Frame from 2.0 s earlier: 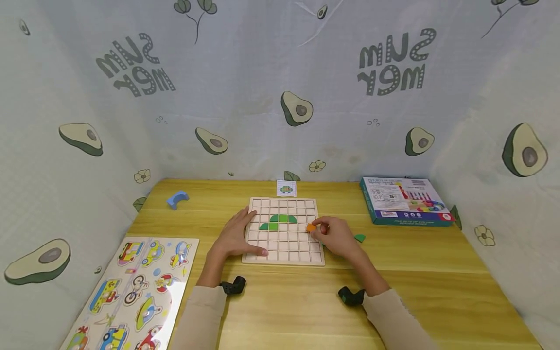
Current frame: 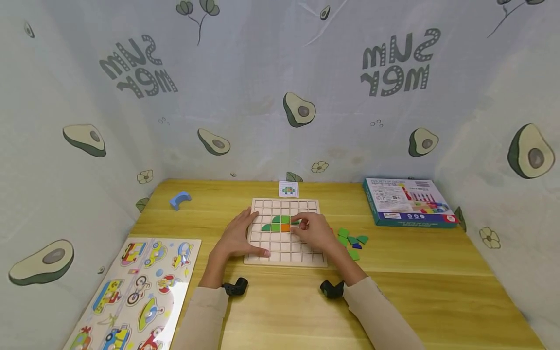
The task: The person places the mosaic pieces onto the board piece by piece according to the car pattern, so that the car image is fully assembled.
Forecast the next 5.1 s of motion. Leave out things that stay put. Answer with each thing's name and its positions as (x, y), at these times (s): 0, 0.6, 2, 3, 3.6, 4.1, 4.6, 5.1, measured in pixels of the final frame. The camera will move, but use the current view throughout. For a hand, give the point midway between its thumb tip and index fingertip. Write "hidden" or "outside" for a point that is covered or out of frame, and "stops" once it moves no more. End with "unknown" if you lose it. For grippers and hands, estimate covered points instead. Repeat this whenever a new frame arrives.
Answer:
red quarter-circle tile: (329, 231) (329, 231) (330, 230) (332, 227) (318, 226) (305, 226) (296, 226) (295, 227)
right hand: (301, 227) (326, 229) (341, 232) (343, 232) (329, 231) (315, 230) (306, 230) (306, 230)

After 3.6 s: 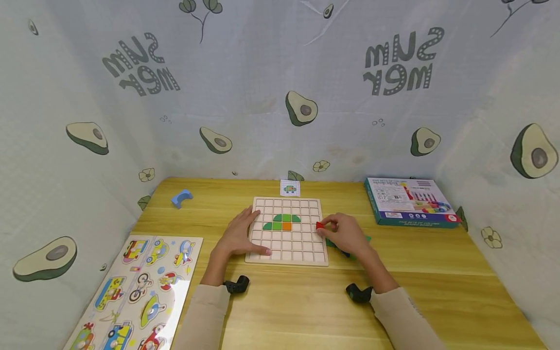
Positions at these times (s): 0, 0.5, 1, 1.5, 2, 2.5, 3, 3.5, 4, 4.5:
red quarter-circle tile: (319, 225) (306, 225) (297, 225) stops
right hand: (330, 230) (316, 229) (308, 229) (307, 229) (307, 228) (326, 228) (354, 230) (373, 235) (375, 241) (376, 240)

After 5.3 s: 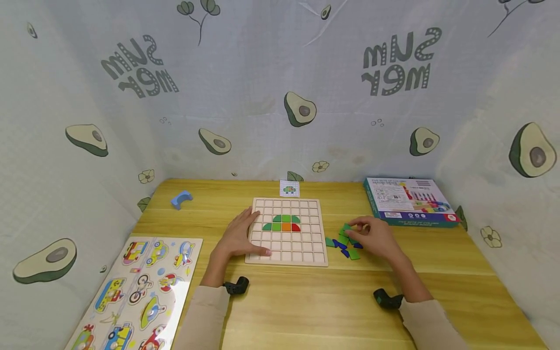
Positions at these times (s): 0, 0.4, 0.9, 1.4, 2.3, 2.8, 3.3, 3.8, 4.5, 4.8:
dark green quarter-circle tile: (347, 227) (334, 226) (320, 225) (308, 227) stops
right hand: (359, 230) (345, 230) (330, 230) (319, 229) (316, 229) (330, 228) (346, 230) (358, 234) (366, 241) (369, 239)

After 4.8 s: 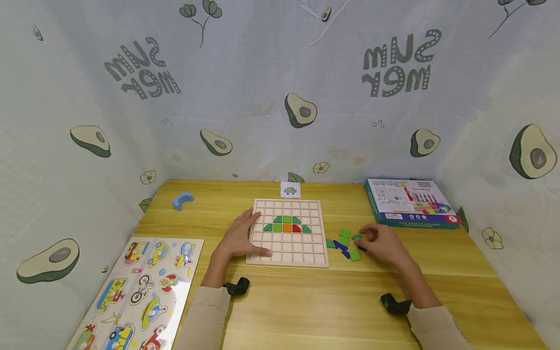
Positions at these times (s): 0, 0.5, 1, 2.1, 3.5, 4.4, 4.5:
dark green quarter-circle tile: (357, 237) (359, 235) (348, 230) (297, 232) (271, 234) stops
right hand: (369, 240) (371, 238) (361, 232) (307, 234) (281, 240) (276, 238) (276, 237)

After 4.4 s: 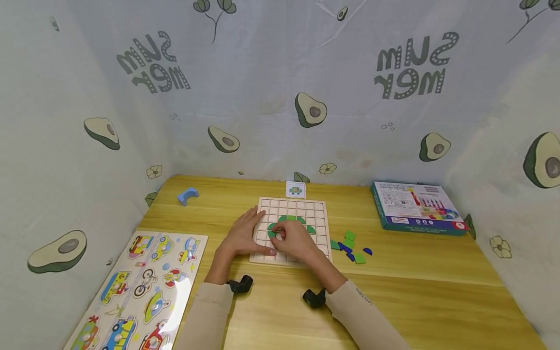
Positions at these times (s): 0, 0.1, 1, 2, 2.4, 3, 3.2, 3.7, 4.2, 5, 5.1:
light green square tile: (350, 235) (350, 235) (350, 235) (350, 235) (350, 235) (355, 234) (355, 233) (355, 233) (351, 228) (314, 230) (310, 231)
right hand: (280, 237) (281, 237) (299, 236) (349, 234) (363, 234) (370, 234) (370, 237) (370, 237) (364, 232) (328, 234) (323, 235)

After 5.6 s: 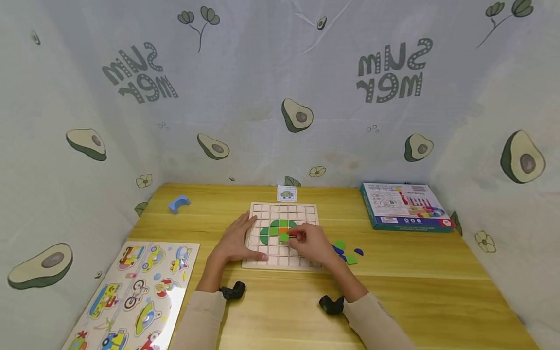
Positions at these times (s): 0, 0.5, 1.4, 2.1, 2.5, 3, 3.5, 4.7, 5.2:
light green square tile: (339, 245) (339, 245) (339, 245) (339, 245) (339, 245) (339, 245) (343, 242) (342, 235) (329, 231)
right hand: (296, 240) (288, 242) (286, 242) (303, 240) (326, 238) (350, 239) (357, 240) (356, 237) (342, 235)

